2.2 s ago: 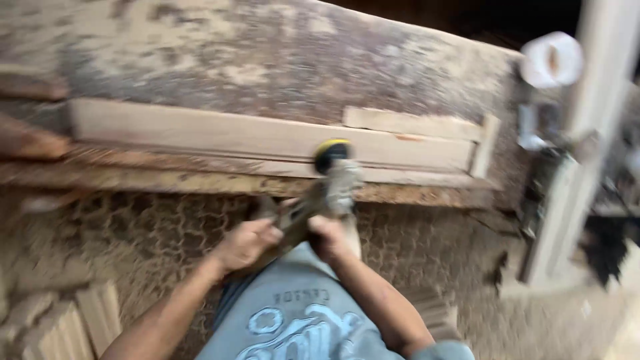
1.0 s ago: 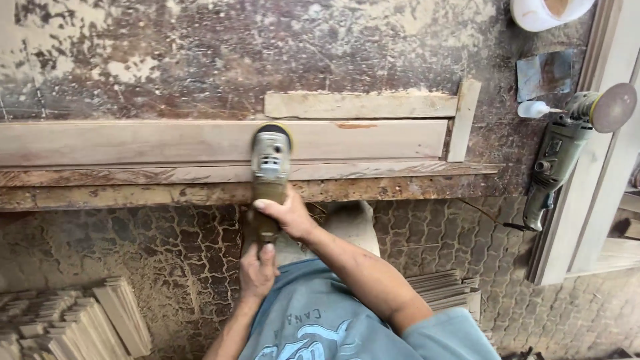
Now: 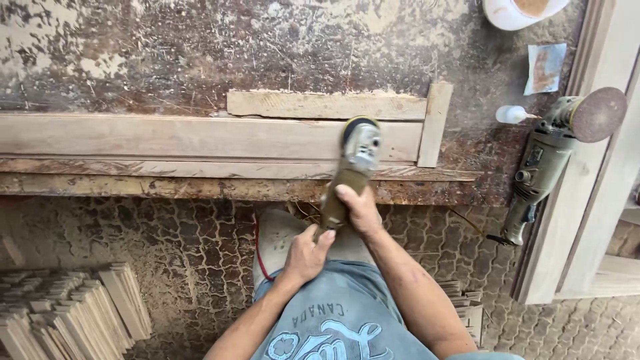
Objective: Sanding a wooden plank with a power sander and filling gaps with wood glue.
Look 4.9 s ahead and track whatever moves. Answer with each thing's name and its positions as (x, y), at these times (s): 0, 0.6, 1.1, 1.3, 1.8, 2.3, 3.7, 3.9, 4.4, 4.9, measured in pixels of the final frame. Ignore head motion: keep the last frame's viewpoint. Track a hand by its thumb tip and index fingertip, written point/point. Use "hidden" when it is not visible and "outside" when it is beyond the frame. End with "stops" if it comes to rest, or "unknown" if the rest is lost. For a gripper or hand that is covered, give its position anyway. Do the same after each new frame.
olive power sander with yellow-rimmed disc: (350, 175) (393, 176) (369, 173) (385, 175) (390, 175) (368, 160) (60, 170) outside (26, 174) (69, 168)
left hand: (332, 231)/(326, 246) (365, 228)/(352, 236) (343, 228)/(340, 236) (362, 228)/(351, 237) (351, 219)/(340, 232) (333, 209)/(314, 218) (60, 232)/(74, 245) outside/(11, 252) (45, 249)/(48, 253) (62, 237)/(84, 257)
right hand: (325, 189)/(331, 177) (379, 182)/(382, 174) (347, 190)/(352, 175) (361, 187)/(365, 177) (371, 183)/(381, 173) (347, 167)/(354, 161) (28, 190)/(53, 174) outside outside/(2, 192) (33, 198)/(54, 175)

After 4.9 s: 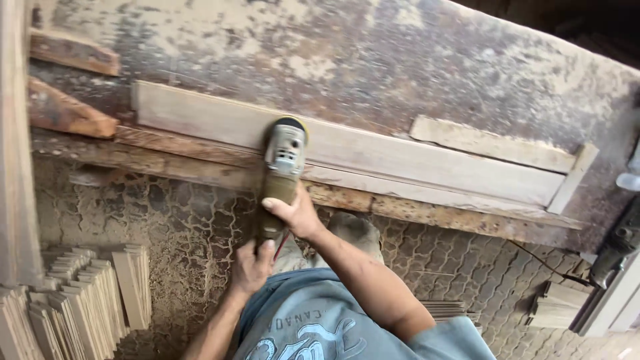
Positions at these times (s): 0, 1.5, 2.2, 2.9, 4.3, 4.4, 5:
olive power sander with yellow-rimmed disc: (281, 175) (262, 163) (403, 189) (388, 184) (225, 191) (244, 193) (562, 259)
left hand: (272, 241)/(274, 260) (249, 228)/(243, 240) (376, 248)/(364, 259) (367, 240)/(348, 251) (225, 248)/(249, 257) (248, 252)/(266, 264) (519, 301)/(504, 287)
right hand: (261, 203)/(269, 181) (231, 185)/(241, 170) (389, 211)/(394, 194) (369, 203)/(371, 195) (224, 229)/(227, 212) (255, 233)/(251, 209) (545, 267)/(539, 248)

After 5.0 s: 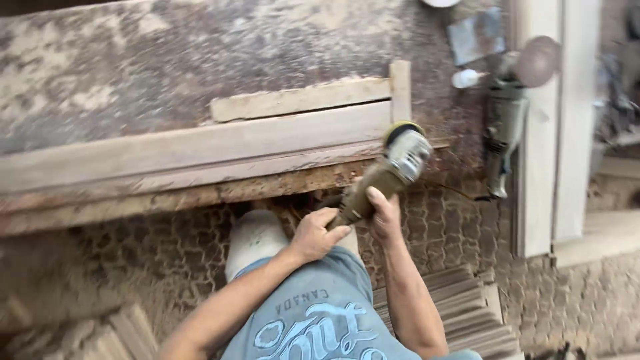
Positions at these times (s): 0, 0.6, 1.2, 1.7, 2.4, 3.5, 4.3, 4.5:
olive power sander with yellow-rimmed disc: (385, 177) (365, 199) (266, 207) (248, 175) (81, 171) (311, 167) (208, 352) outside
long pale wooden plank: (185, 148) (171, 141) (150, 185) outside hidden hidden outside outside
long pale wooden plank with a knot: (540, 120) (540, 120) (540, 120) (540, 120) (540, 120) (582, 80) (354, 131) (286, 160)
left hand: (351, 231)/(343, 223) (204, 147)/(185, 131) (175, 176)/(175, 173) outside (111, 211)/(177, 137) (283, 174)/(263, 160) (222, 295)/(200, 283) (167, 315)/(139, 317)
right hand: (369, 190)/(370, 175) (377, 209)/(382, 179) (332, 206)/(320, 189) (297, 179)/(290, 171) (140, 158)/(185, 131) (544, 171)/(589, 149) (426, 192)/(421, 153) (344, 190)/(321, 161)

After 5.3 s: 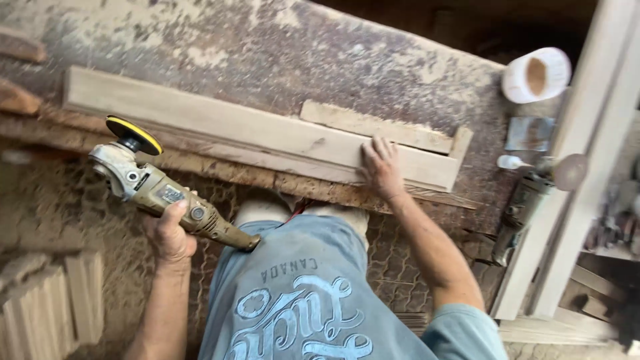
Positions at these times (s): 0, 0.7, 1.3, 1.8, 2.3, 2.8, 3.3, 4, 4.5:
olive power sander with yellow-rimmed disc: (165, 192) (213, 137) (219, 77) (243, 109) stops
long pale wooden plank with a knot: (265, 135) (312, 148) stops
small white glue bottle: (510, 162) (510, 162) (510, 162) (510, 162) (444, 196) (377, 195) (338, 187) (341, 180) (344, 179)
left hand: (191, 196)/(160, 179) (206, 132)/(224, 105) (235, 116)/(207, 99) (262, 124)/(243, 112) (478, 209)/(481, 187) (410, 185)/(407, 182) (353, 177)/(351, 187) (347, 175)/(346, 188) (343, 175)/(345, 182)
right hand: (358, 169)/(363, 142) (335, 180)/(338, 168) (202, 155)/(219, 154) (481, 181)/(493, 184) (476, 192)/(480, 180) (592, 114)/(584, 110) (562, 96)/(561, 100) (566, 90)/(568, 90) (416, 153)/(417, 150)

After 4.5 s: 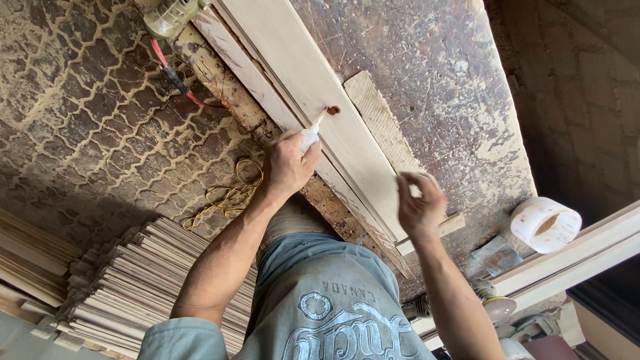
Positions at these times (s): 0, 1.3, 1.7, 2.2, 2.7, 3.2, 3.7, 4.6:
small white glue bottle: (309, 137) (358, 175) (342, 21) (325, 27) (321, 18) (303, 71) (313, 113) (321, 111)
blue-grey sandpaper piece: (495, 256) (482, 239) (359, 136) (339, 86) (322, 70) (327, 85) (385, 164) (388, 163)
left hand: (311, 141)/(307, 150) (347, 176)/(343, 169) (337, 30)/(333, 31) (329, 43)/outside (319, 38)/outside (299, 92)/(302, 53) (325, 114)/(321, 109) (334, 108)/(327, 108)
right hand: (398, 175)/(402, 173) (472, 240)/(484, 231) (339, 153)/(364, 123) (344, 110)/(336, 82) (328, 93)/(316, 62) (324, 115)/(326, 80) (382, 174)/(386, 151) (378, 175)/(384, 152)

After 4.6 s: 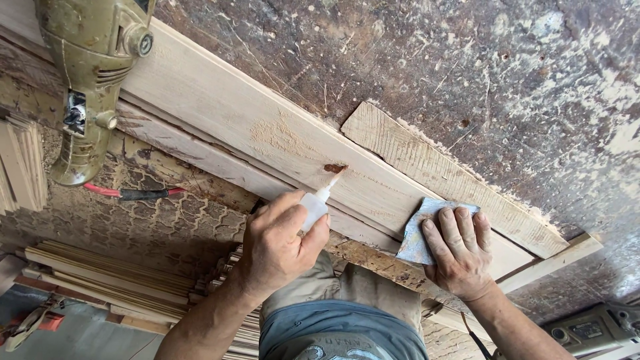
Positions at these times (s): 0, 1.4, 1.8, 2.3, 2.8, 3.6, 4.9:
small white glue bottle: (313, 208) (185, 270) (202, 248) (197, 239) (211, 235) (208, 245) (308, 200)
blue-grey sandpaper piece: (434, 230) (262, 151) (420, 231) (350, 195) (309, 153) (288, 161) (471, 228)
left hand: (324, 216)/(312, 220) (201, 288)/(178, 282) (218, 268)/(160, 255) (206, 262)/(186, 243) (220, 254)/(197, 225) (227, 267)/(189, 248) (316, 204)/(309, 214)
right hand: (421, 251)/(425, 218) (279, 190)/(259, 142) (409, 241)/(411, 216) (357, 217)/(343, 186) (320, 189)/(309, 139) (296, 193)/(273, 149) (446, 241)/(462, 209)

